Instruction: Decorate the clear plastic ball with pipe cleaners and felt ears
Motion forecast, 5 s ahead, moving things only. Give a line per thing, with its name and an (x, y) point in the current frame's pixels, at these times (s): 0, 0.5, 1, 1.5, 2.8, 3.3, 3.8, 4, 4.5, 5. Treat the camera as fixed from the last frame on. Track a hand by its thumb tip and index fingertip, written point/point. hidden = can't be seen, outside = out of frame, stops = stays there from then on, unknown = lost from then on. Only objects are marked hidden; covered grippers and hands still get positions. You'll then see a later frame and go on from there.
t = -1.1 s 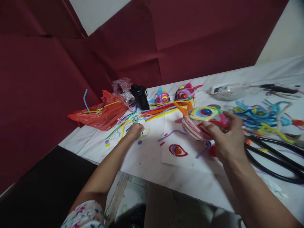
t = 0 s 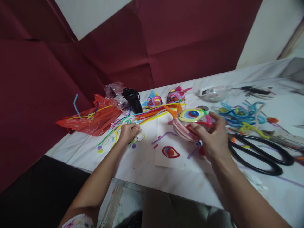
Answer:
clear plastic ball with eyes and orange ears: (191, 124) (191, 124) (192, 123) (190, 123) (184, 124) (182, 124) (182, 123) (180, 122) (177, 121) (169, 122)
left hand: (140, 130)/(140, 129) (154, 126)/(153, 125) (158, 124)/(156, 125) (175, 124)/(172, 118) (179, 125)/(175, 120) (176, 125)/(175, 120) (180, 131)/(178, 119) (181, 130)/(179, 118) (164, 121)/(171, 114) (161, 122)/(166, 113)
right hand: (190, 123)/(207, 113) (190, 123)/(207, 113) (190, 122)/(207, 113) (189, 122)/(206, 112) (187, 124)/(197, 113) (186, 126)/(197, 114) (186, 128)/(196, 113) (183, 129)/(193, 113) (179, 133)/(190, 113) (175, 139)/(179, 120)

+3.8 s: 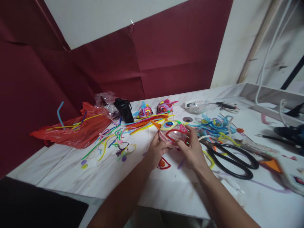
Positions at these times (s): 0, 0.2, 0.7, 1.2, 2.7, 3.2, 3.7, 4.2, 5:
clear plastic ball with eyes and orange ears: (171, 134) (170, 133) (167, 132) (160, 133) (165, 148) (165, 147) (168, 147) (168, 147) (167, 144)
left hand: (171, 141)/(168, 130) (172, 141)/(169, 129) (156, 132)/(162, 125) (153, 133)/(157, 124) (160, 141)/(164, 135) (161, 142)/(163, 135) (159, 135)/(163, 133) stops
right hand: (175, 139)/(183, 125) (173, 140)/(181, 125) (169, 144)/(178, 125) (166, 150)/(169, 131) (177, 163)/(178, 152) (167, 155)/(172, 137) (170, 155)/(173, 137) (172, 157)/(175, 137) (171, 148)/(172, 134)

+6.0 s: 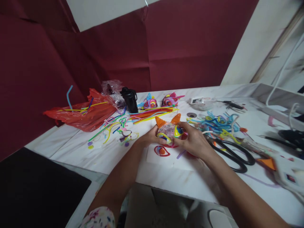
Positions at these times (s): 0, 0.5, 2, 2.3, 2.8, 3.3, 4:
clear plastic ball with eyes and orange ears: (169, 135) (169, 134) (161, 123) (160, 123) (160, 124) (161, 124) (165, 123)
left hand: (166, 143)/(168, 125) (166, 142)/(167, 124) (152, 120)/(159, 118) (151, 119)/(159, 118) (151, 120)/(159, 118) (151, 120)/(158, 117) (156, 124)/(154, 113)
right hand: (173, 137)/(175, 126) (173, 145)/(179, 125) (174, 125)/(171, 121) (173, 125)/(171, 121) (173, 126)/(171, 122) (174, 124)/(171, 122) (168, 129)/(173, 119)

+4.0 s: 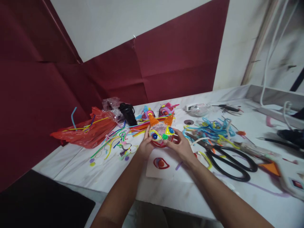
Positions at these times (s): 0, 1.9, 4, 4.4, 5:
left hand: (152, 136)/(151, 125) (151, 136)/(157, 133) (151, 134)/(156, 131) (157, 139)/(156, 128) (159, 144)/(154, 128)
right hand: (163, 140)/(168, 129) (158, 148)/(165, 133) unknown

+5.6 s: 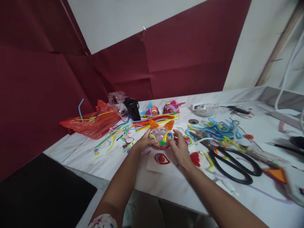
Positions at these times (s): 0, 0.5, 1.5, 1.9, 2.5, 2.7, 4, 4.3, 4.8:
left hand: (158, 142)/(158, 128) (159, 144)/(160, 129) (159, 143)/(160, 130) (154, 129)/(159, 130) (154, 133)/(157, 128) (154, 133)/(157, 128) stops
right hand: (168, 137)/(171, 130) (168, 137)/(171, 132) (159, 147)/(162, 132) (159, 148)/(161, 131) (161, 148)/(162, 131) (161, 148)/(162, 131) (160, 146)/(164, 130) (161, 145)/(166, 130) (158, 146)/(167, 130)

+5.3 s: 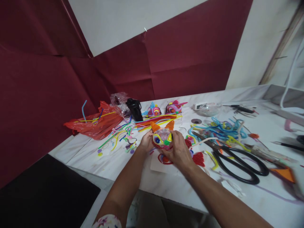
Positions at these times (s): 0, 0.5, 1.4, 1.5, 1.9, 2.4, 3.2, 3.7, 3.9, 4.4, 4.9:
left hand: (154, 134)/(157, 127) (154, 134)/(157, 128) (155, 132)/(160, 130) (156, 133)/(161, 129) (160, 141)/(162, 129) (159, 141)/(162, 129) (156, 133)/(159, 126) (157, 130)/(162, 127) (158, 130)/(163, 128) (158, 135)/(159, 124) (160, 140)/(161, 128)
right hand: (162, 146)/(169, 130) (161, 146)/(169, 131) (161, 147)/(169, 132) (161, 146)/(169, 132) (161, 146)/(172, 129) (172, 135)/(172, 134) (173, 137)/(172, 132) (170, 136)/(171, 130) (170, 136)/(172, 130) (168, 137)/(173, 132) (167, 140)/(174, 132)

